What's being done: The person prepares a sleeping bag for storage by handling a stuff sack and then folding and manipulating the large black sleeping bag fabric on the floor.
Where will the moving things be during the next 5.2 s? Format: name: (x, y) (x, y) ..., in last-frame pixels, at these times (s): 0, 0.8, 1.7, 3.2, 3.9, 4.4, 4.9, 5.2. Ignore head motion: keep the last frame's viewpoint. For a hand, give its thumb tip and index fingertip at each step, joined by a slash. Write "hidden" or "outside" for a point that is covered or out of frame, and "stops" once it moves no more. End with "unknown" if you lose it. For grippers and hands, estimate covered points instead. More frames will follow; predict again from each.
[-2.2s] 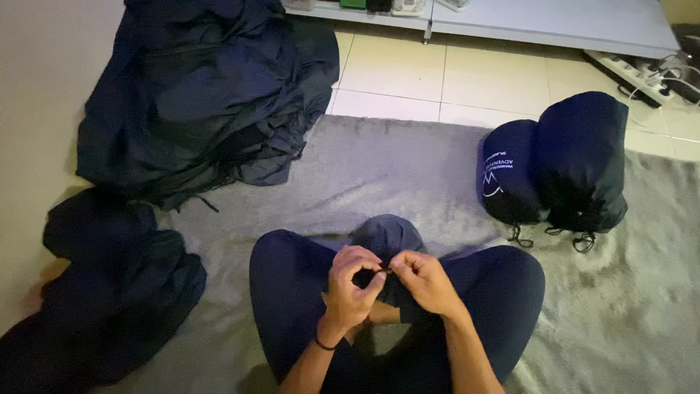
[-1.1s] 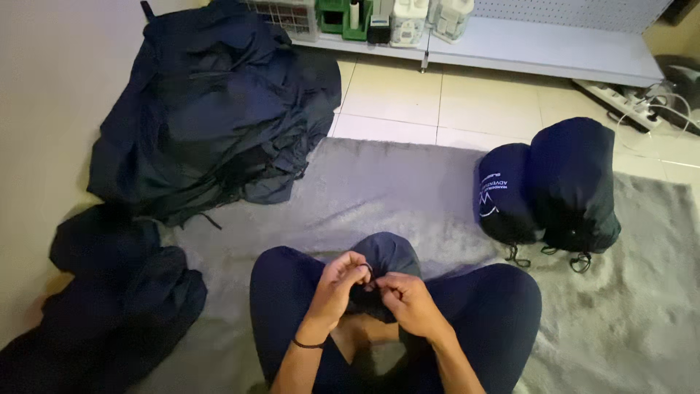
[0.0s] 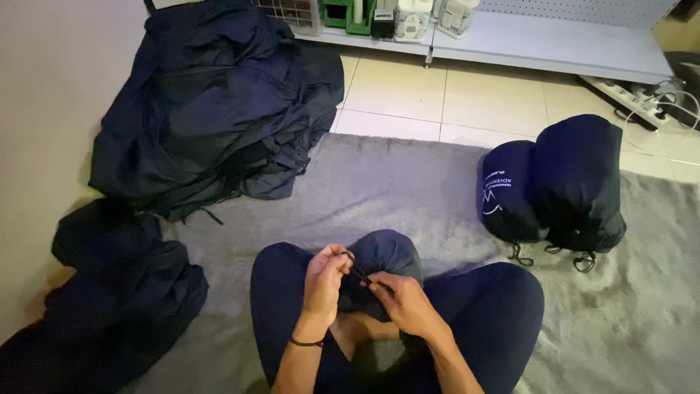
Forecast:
small dark drawstring stuff sack: (381, 269) (375, 268) (374, 267) (371, 263) (372, 266) (399, 251) (395, 233) (377, 212)
left hand: (344, 258)/(345, 259) (334, 251)/(333, 254) (335, 258)/(334, 265) (341, 277)/(325, 271) (334, 271)/(317, 264) (403, 275)/(367, 223) (379, 235)/(382, 240) (358, 216)/(357, 215)
right hand: (371, 286)/(365, 290) (365, 283)/(364, 282) (398, 265)/(392, 259) (362, 278)/(357, 274) (382, 273)/(378, 268) (413, 248)/(430, 223) (425, 206)/(427, 198) (397, 219)/(406, 210)

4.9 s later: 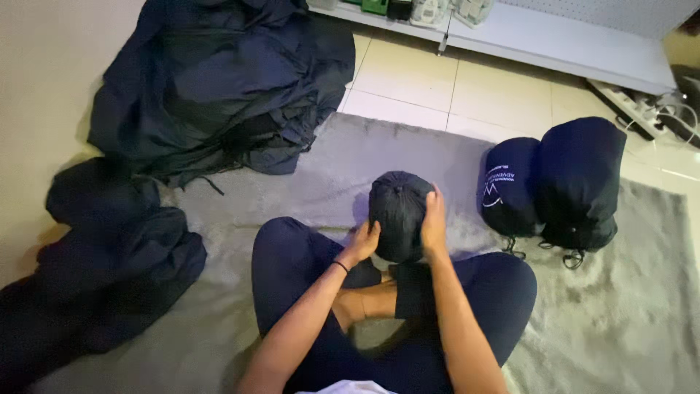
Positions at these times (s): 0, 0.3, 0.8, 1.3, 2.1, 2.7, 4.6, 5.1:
small dark drawstring stuff sack: (399, 216) (382, 193) (388, 199) (389, 200) (389, 202) (387, 212) hidden hidden
left hand: (382, 216)/(383, 222) (365, 196)/(362, 195) (382, 218)/(360, 199) (367, 202)/(358, 194) (382, 216)/(369, 197) (377, 244)/(367, 202) (438, 242)/(436, 231) (464, 255)/(457, 245)
right hand: (433, 191)/(434, 183) (403, 201)/(412, 194) (392, 212)/(413, 203) (412, 199)/(416, 208) (381, 217)/(414, 185) (395, 250)/(414, 194) (650, 201)/(655, 219) (399, 83)/(392, 72)

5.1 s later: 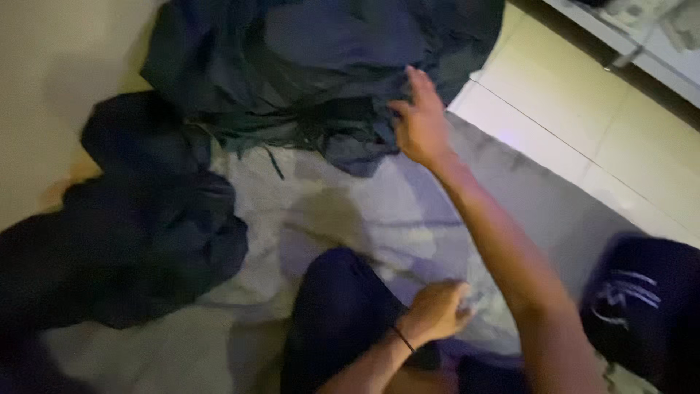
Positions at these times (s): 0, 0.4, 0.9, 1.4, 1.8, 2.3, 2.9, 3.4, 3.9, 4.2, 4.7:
large black sleeping bag fabric: (328, 60) (331, 68) (325, 164) (286, 189) (281, 187) (303, 200) (336, 162) (338, 147) (342, 149) (373, 174) (337, 248)
left hand: (473, 309)/(465, 296) (481, 324)/(473, 314) (380, 224)/(377, 230) (345, 225)/(344, 228) (321, 223)/(320, 226) (338, 222)/(343, 217) (334, 131)/(344, 120) (336, 236)/(326, 216) (346, 197)/(338, 209) (392, 251)/(385, 258) (374, 281)/(372, 281)
right hand: (400, 118)/(392, 107) (378, 146)/(372, 149) (416, 366)/(417, 367) (403, 217)/(434, 191) (363, 243)/(364, 237) (378, 241)/(383, 236) (478, 202)/(469, 206) (487, 212)/(462, 206) (454, 239)/(443, 232) (397, 251)/(389, 251) (389, 272)/(383, 282)

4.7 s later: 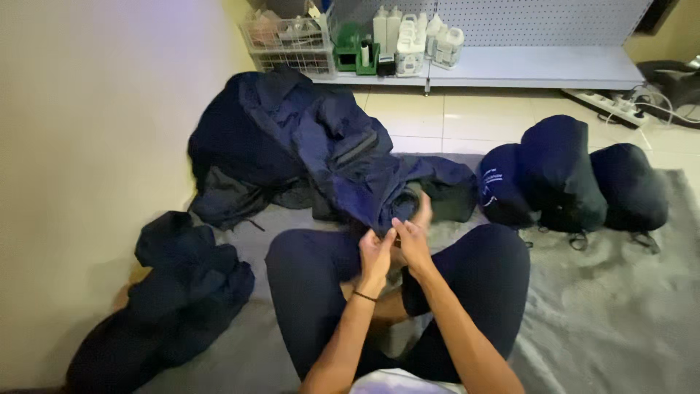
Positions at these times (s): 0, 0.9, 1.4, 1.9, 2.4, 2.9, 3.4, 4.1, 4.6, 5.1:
large black sleeping bag fabric: (350, 159) (318, 150) (326, 157) (341, 149) (343, 147) (344, 146) (348, 158) (340, 159) (356, 153) (359, 156)
left hand: (389, 232)/(388, 234) (381, 176)/(378, 179) (378, 216)/(367, 231) (373, 217)/(364, 218) (386, 212)/(380, 213) (354, 194)/(356, 201) (257, 207)/(260, 208) (269, 197)/(278, 202) (409, 229)/(405, 237) (404, 222)/(398, 231)
right hand: (399, 222)/(396, 232) (393, 245)/(388, 242) (377, 228)/(391, 219) (379, 215)/(380, 220) (392, 212)/(393, 215) (412, 202)/(412, 208) (480, 183)/(481, 188) (533, 74)/(532, 77) (422, 216)/(416, 225) (411, 228)/(416, 243)

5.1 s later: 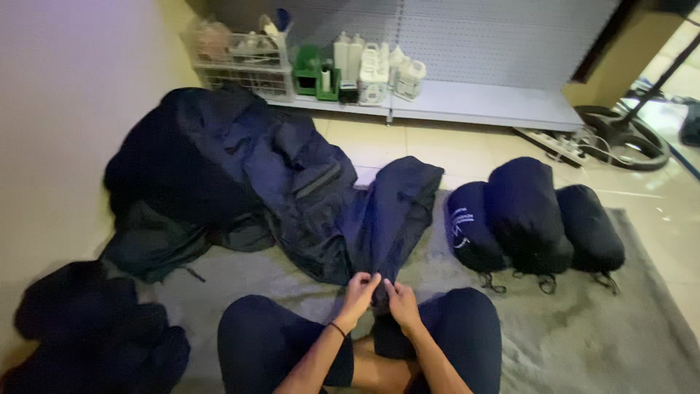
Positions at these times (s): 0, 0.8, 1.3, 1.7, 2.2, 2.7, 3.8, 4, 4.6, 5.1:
left hand: (378, 274)/(371, 284) (374, 268)/(368, 284) (378, 274)/(363, 274) (379, 277)/(375, 288) (370, 269)/(364, 285) (367, 273)/(361, 285) (363, 270)/(360, 277) (372, 273)/(366, 289) (335, 251)/(342, 270) (350, 255)/(344, 272)
right hand: (385, 279)/(391, 297) (380, 285)/(385, 300) (384, 281)/(383, 296) (386, 282)/(381, 293) (382, 283)/(385, 298) (378, 285)/(381, 298) (383, 280)/(382, 292) (378, 285)/(377, 297) (388, 282)/(384, 296) (366, 290)/(376, 309)

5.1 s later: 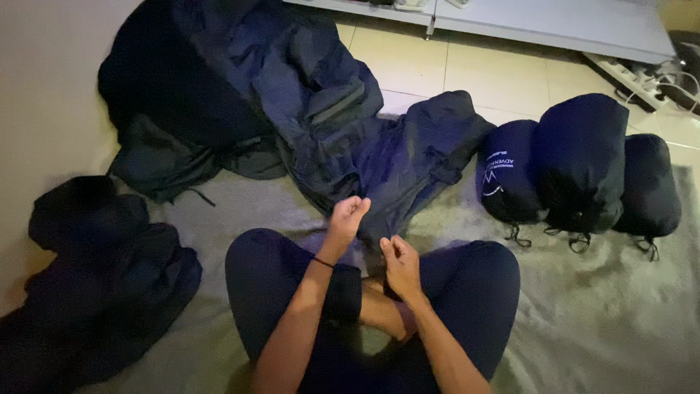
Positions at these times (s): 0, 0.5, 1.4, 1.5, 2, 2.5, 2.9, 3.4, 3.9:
left hand: (367, 199)/(359, 216) (362, 198)/(358, 216) (380, 214)/(375, 228) (372, 208)/(369, 221) (384, 214)/(375, 232) (384, 219)/(370, 233) (380, 211)/(371, 226) stops
right hand: (382, 239)/(390, 259) (378, 232)/(379, 249) (382, 239)/(382, 255) (382, 238)/(381, 254) (395, 236)/(389, 246) (386, 238)/(394, 256) (385, 236)/(390, 257) stops

